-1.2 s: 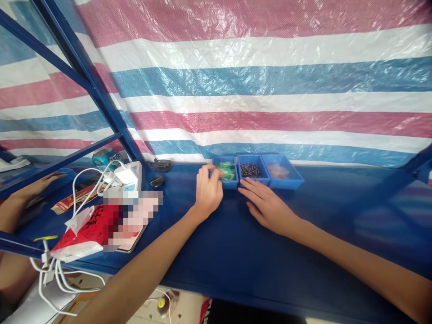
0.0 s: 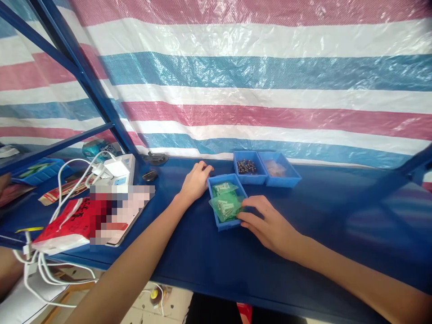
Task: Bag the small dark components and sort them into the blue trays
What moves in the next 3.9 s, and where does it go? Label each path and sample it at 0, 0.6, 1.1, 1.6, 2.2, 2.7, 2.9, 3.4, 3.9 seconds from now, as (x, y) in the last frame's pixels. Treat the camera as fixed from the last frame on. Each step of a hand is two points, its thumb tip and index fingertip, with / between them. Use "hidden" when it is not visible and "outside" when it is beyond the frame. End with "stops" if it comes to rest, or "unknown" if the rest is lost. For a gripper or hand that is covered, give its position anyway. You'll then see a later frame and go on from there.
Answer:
blue plastic tray: (227, 201) (224, 194) (224, 190) (235, 191) (242, 189) (238, 185) (236, 178) stops
bunch of green plastic bags: (226, 201) (223, 194) (224, 191) (234, 191) (253, 207) (255, 208) (255, 208) (251, 202) (251, 213)
left hand: (209, 175)/(214, 172) (209, 172)/(212, 176) (206, 156)/(218, 164) (219, 161)/(238, 163) (241, 189)/(252, 168) (247, 192)/(248, 166) (249, 193)/(236, 159) (244, 194)/(240, 165) (242, 194)/(239, 164)
right hand: (243, 221)/(237, 217) (256, 212)/(231, 205) (247, 216)/(235, 196) (245, 209)/(233, 190) (255, 207)/(237, 187) (254, 206)/(240, 195) (252, 207)/(240, 190) (250, 209)/(238, 196) (247, 217)/(232, 198)

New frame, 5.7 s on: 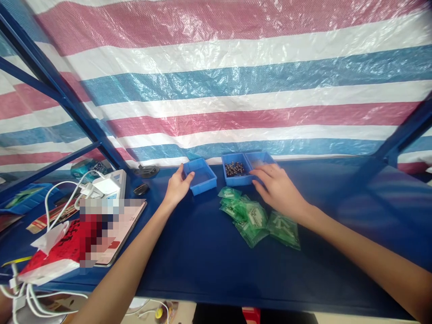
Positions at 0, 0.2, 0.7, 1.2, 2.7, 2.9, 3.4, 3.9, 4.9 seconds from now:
blue plastic tray: hidden (203, 177) (209, 170) stops
bunch of green plastic bags: (255, 219) (255, 219) (255, 219) (255, 219) (255, 219) (255, 219) (262, 223) (249, 226) (252, 229)
right hand: (254, 182)/(249, 176) (257, 179)/(255, 176) (257, 178)/(256, 180) (256, 178)/(251, 171) (260, 176)/(257, 177) (266, 171)/(262, 173) (272, 164)/(271, 169) (272, 232)/(257, 218) (271, 169)/(274, 170)

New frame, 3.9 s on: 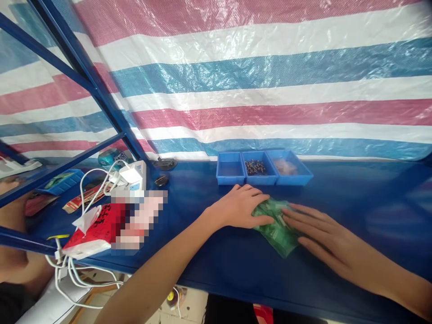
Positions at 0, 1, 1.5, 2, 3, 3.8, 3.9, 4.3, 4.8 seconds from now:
blue plastic tray: (289, 167) (287, 166) (292, 165) (295, 165) (270, 174) (273, 175) (272, 170) (284, 166) (280, 167)
bunch of green plastic bags: (278, 225) (296, 230) stops
bunch of clear plastic bags: (286, 167) (285, 165) (291, 165) (295, 165) (274, 174) (271, 181) (275, 180) (274, 185) (281, 183)
left hand: (277, 224)/(272, 198) (246, 178)/(251, 172) (247, 175)/(251, 174) (249, 177)/(252, 172) (271, 193)/(268, 190) (269, 189)/(267, 192) (273, 193)/(269, 199) (267, 190)/(257, 191) (276, 194)/(267, 166)
right hand: (301, 234)/(284, 218) (297, 168)/(300, 169) (306, 167)/(312, 169) (309, 165)/(320, 167) (292, 187)/(297, 186) (288, 191)/(290, 184) (289, 190)/(292, 184) (298, 180)/(305, 177) (300, 184)/(305, 176)

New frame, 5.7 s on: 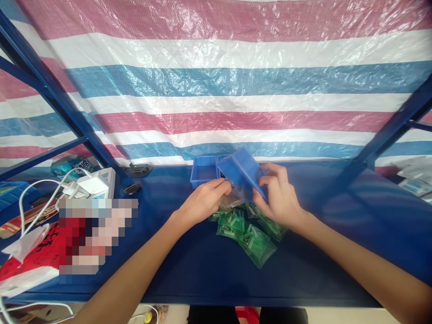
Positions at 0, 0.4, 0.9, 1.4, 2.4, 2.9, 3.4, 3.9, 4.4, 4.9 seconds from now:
blue plastic tray: (229, 169) (229, 169) (229, 169) (229, 169) (229, 169) (229, 169) (238, 166) (270, 170) (257, 179) (254, 181)
blue plastic tray: (242, 173) (244, 171) (260, 157) (257, 171) (257, 168) stops
bunch of clear plastic bags: (233, 198) (234, 207) (234, 207) (234, 207) (234, 207) (234, 207) (234, 207) (234, 207) (236, 216) (232, 218)
pile of small dark components: (229, 169) (229, 169) (229, 169) (229, 169) (229, 169) (229, 169) (234, 165) (261, 173) (253, 188) (251, 186)
left hand: (218, 194)/(228, 196) (222, 190)/(226, 194) (218, 192)/(219, 189) (220, 184)/(227, 176) (216, 178)/(224, 177) (222, 182)/(225, 177) (225, 178)/(226, 180) (245, 186)/(246, 184) (238, 226)/(237, 208) (244, 240)/(248, 221)
right hand: (256, 189)/(259, 184) (257, 190)/(259, 182) (278, 163)/(281, 157) (265, 167)/(268, 161) (266, 166)/(267, 158) (254, 181)/(249, 179) (254, 176)/(253, 166) (265, 167)/(266, 154) (258, 176)/(263, 159) (256, 181)/(261, 157)

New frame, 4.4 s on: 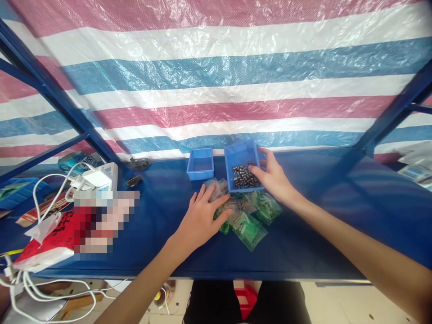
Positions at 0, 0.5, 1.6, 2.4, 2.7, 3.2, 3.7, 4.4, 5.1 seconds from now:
blue plastic tray: (244, 167) (239, 168) (228, 175) (239, 147) (226, 148) (224, 159) stops
bunch of clear plastic bags: (226, 202) (220, 203) (210, 201) stops
pile of small dark components: (244, 176) (241, 175) (230, 198) stops
left hand: (230, 212)/(230, 196) (234, 224)/(239, 207) (234, 218)/(225, 193) (231, 170)/(228, 170) (223, 164)/(218, 166) (217, 172)/(222, 164) (216, 169)/(222, 167) (216, 169)/(225, 167) (216, 166)/(220, 162)
right hand: (250, 165)/(255, 149) (246, 170)/(252, 147) (246, 188)/(235, 165) (261, 152)/(249, 145) (250, 165)/(246, 162) (252, 170)/(238, 164) (252, 171)/(237, 166) (252, 173)/(237, 166) (248, 171)/(236, 163)

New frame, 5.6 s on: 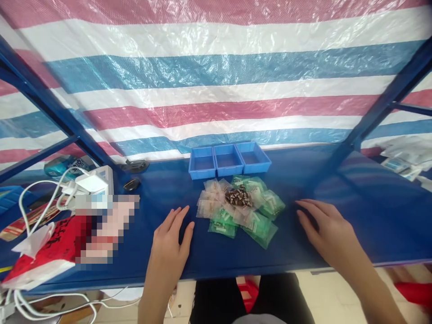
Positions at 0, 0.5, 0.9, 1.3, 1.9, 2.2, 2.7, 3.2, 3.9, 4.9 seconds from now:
small clear zip bag: hidden hidden hidden hidden (221, 186) (219, 185) (224, 183) (232, 186) (233, 182) (235, 182)
left hand: (191, 227)/(189, 210) (193, 227)/(191, 212) (193, 227)/(190, 207) (210, 217)/(207, 190) (225, 196)/(221, 179) (218, 192)/(219, 177) (222, 177)/(223, 181) (233, 178)/(233, 176) (231, 186)/(234, 175) (233, 186)/(232, 173)
right hand: (298, 211)/(293, 199) (294, 212)/(291, 202) (294, 211)/(291, 199) (271, 192)/(260, 186) (235, 195)/(228, 195) (237, 193)/(231, 195) (239, 192)/(228, 179) (241, 186)/(235, 188) (239, 186)/(233, 185) (239, 180)/(240, 189)

